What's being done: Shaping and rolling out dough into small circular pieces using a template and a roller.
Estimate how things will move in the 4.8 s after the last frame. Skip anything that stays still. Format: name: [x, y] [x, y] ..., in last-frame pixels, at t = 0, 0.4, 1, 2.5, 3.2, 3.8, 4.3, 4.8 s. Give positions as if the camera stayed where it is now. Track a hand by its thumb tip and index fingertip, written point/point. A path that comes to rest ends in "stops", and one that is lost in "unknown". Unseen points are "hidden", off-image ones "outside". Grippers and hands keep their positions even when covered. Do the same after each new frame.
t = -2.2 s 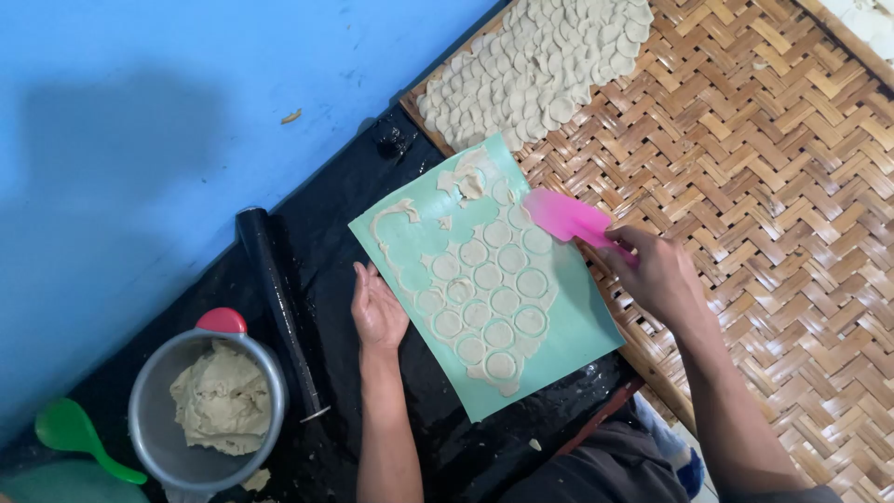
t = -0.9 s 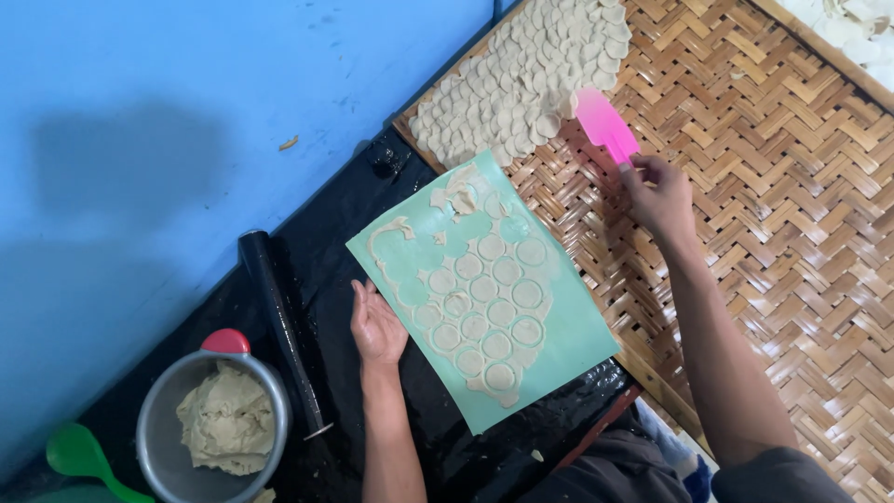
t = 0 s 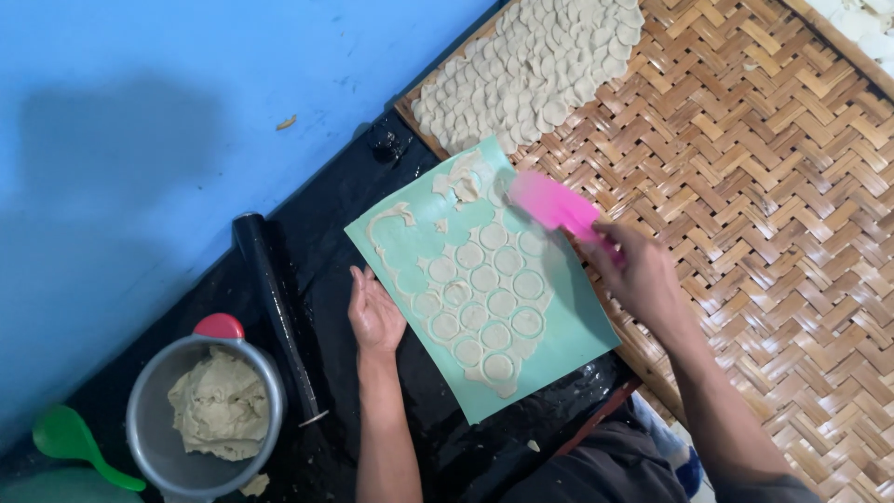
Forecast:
pink plastic spatula: [562, 210] [542, 231] [551, 243] [554, 230] [534, 231] [664, 104] [667, 83] [613, 149]
small dough circle: [493, 236] [493, 236] [493, 236] [493, 236] [486, 225] [633, 75] [633, 52] [629, 57]
right hand: [598, 242]/[598, 229] [576, 268]/[581, 250] [591, 277]/[592, 260] [587, 263]/[590, 246] [578, 269]/[570, 259] [666, 150]/[677, 143] [671, 124]/[674, 119] [635, 195]/[642, 180]

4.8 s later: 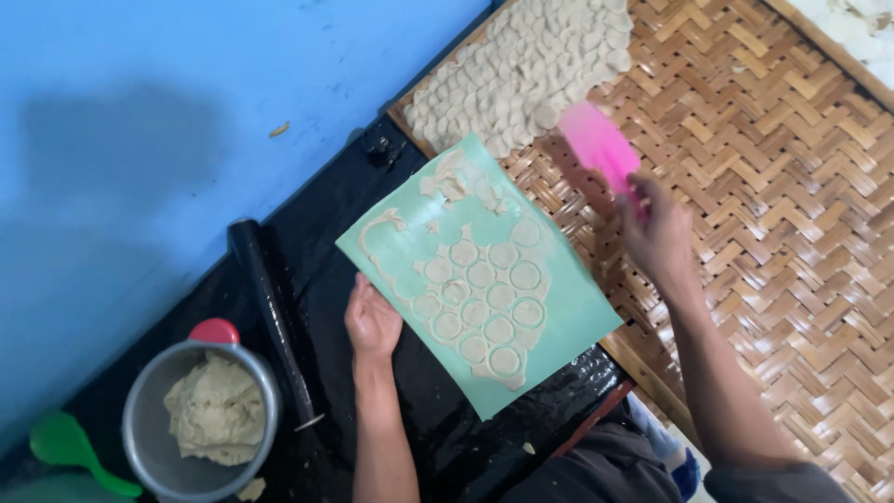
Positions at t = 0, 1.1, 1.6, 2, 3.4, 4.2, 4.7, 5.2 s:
pink plastic spatula: [605, 149] [573, 218] [571, 231] [559, 229] [597, 145] [539, 236] [524, 241] [596, 151]
mint green plastic sheet: [478, 275] [461, 248] stops
small dough circle: [525, 233] [525, 233] [525, 233] [513, 221] [547, 124] stops
small dough circle: [503, 254] [503, 254] [503, 254] [503, 254] [503, 254] [503, 254] [477, 235] [556, 123]
left hand: [356, 274]/[382, 251] [388, 291]/[387, 268] [379, 286]/[375, 263] stops
right hand: [626, 196]/[634, 180] [600, 265]/[607, 246] [594, 272]/[604, 256] [590, 270]/[595, 252] [613, 196]/[617, 183] [569, 268]/[578, 251] [566, 273]/[565, 255] [610, 196]/[615, 187]

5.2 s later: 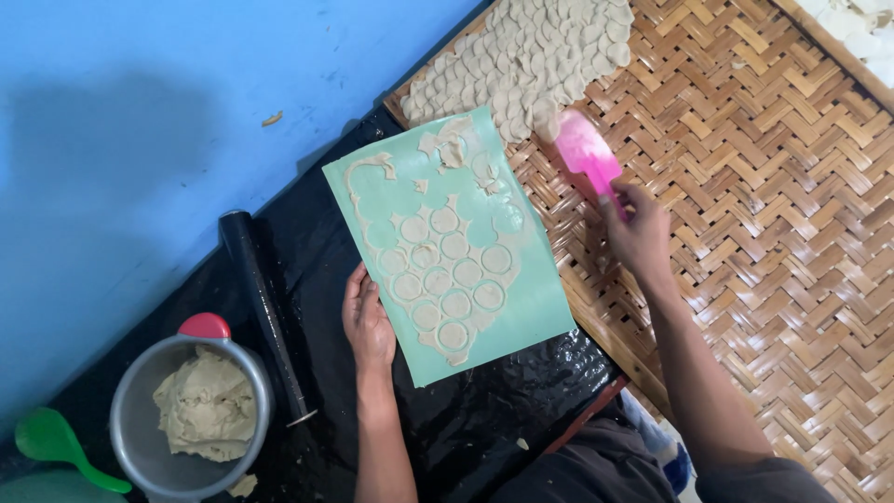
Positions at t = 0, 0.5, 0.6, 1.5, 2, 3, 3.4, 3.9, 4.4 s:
pink plastic spatula: [590, 152] [599, 131] [599, 130] [501, 240] [529, 199] [498, 219] [492, 227] [551, 178] [510, 190]
mint green plastic sheet: [450, 247] [450, 247] [450, 248] [452, 244] [452, 246] [452, 246] [451, 247] [423, 279] [407, 298]
small dough circle: [444, 219] [444, 219] [444, 219] [444, 219] [444, 219] [444, 219] [448, 223] [509, 151] [467, 173]
left hand: [375, 282]/[371, 259] [374, 283]/[371, 259] [374, 283]/[370, 259] [375, 282]/[373, 257] [374, 282]/[371, 259] [375, 283]/[372, 259] [375, 285]/[371, 260] [353, 329]/[348, 306] [337, 349]/[331, 326]
right hand: [603, 197]/[609, 188] [612, 171]/[622, 158] [619, 175]/[626, 157] [540, 271]/[539, 253] [555, 245]/[558, 228] [534, 255]/[534, 235] [524, 256]/[526, 240] [570, 227]/[568, 220] [539, 224]/[544, 216]

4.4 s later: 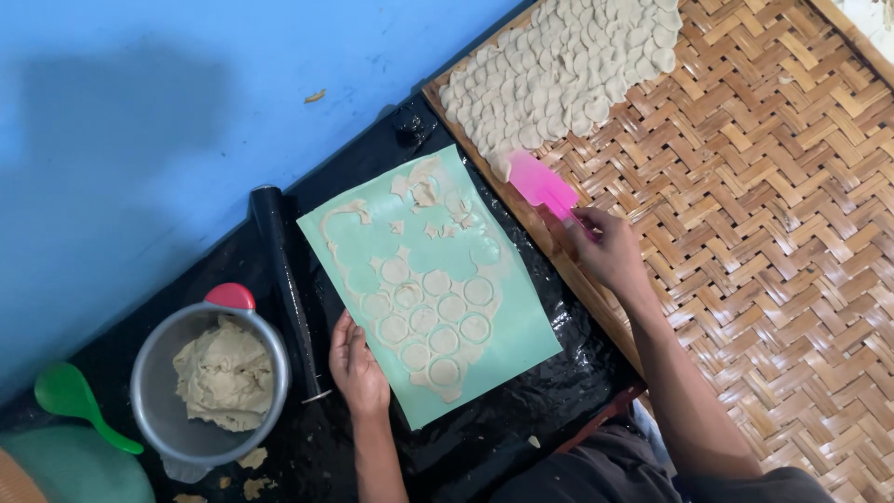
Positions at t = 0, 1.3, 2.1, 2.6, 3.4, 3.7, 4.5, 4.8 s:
pink plastic spatula: [543, 186] [482, 248] [471, 252] [531, 197] [568, 172] [471, 244] [449, 277] [455, 272]
mint green plastic sheet: [430, 285] [424, 257] stops
small dough circle: [437, 282] [437, 282] [427, 254] [485, 181] [510, 161] stops
left hand: [358, 329]/[353, 306] [351, 302]/[346, 277] stops
right hand: [571, 222]/[576, 214] [517, 273]/[519, 255] [512, 277]/[510, 269] [555, 241]/[558, 230] [584, 218]/[591, 201] [513, 272]/[512, 255] [493, 302]/[491, 284] [497, 294]/[496, 280]

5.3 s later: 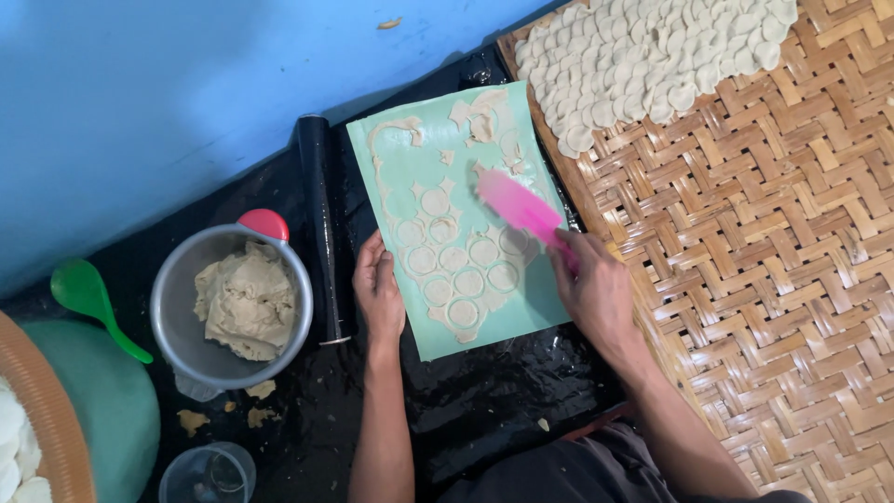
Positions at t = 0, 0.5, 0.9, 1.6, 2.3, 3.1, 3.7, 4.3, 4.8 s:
pink plastic spatula: [524, 210] [516, 209] [497, 233] [501, 231] [487, 242] [626, 167] [648, 159] [493, 224] [492, 216]
small dough circle: [441, 229] [441, 229] [441, 229] [441, 229] [437, 238] [588, 138] stops
right hand: [552, 251]/[557, 237] [546, 255]/[552, 237] [533, 268]/[534, 250] [535, 267]/[539, 248] [530, 273]/[526, 269] [640, 211]/[636, 211] [653, 217]/[665, 201] [528, 258]/[528, 244] [526, 254]/[527, 237]

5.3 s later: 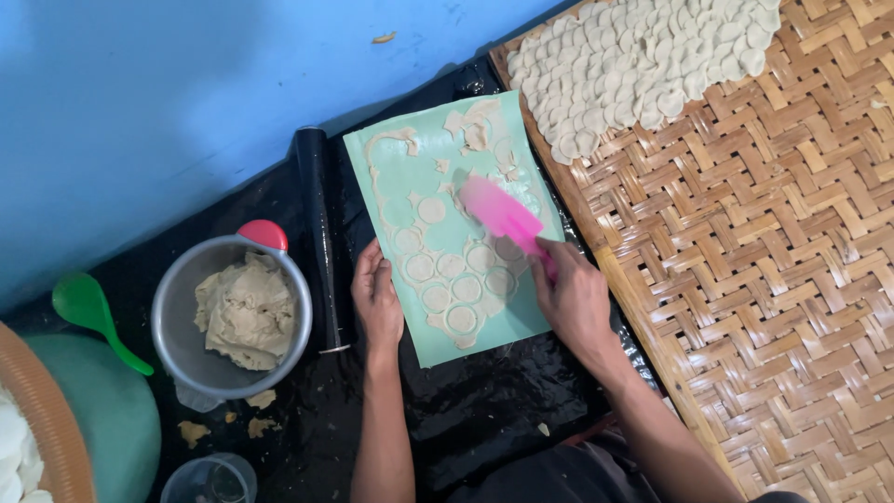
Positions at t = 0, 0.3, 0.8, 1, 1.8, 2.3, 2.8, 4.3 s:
pink plastic spatula: [504, 214] [485, 219] [474, 225] [514, 212] [645, 167] [490, 243] [460, 259] [457, 244]
small dough circle: [432, 210] [432, 210] [428, 213] [472, 192] [598, 135] stops
right hand: [534, 260]/[540, 243] [517, 261]/[520, 243] [507, 264]/[509, 247] [547, 261]/[544, 247] [653, 212]/[665, 202] [529, 281]/[531, 263] [504, 290]/[502, 273] [490, 277]/[496, 258]

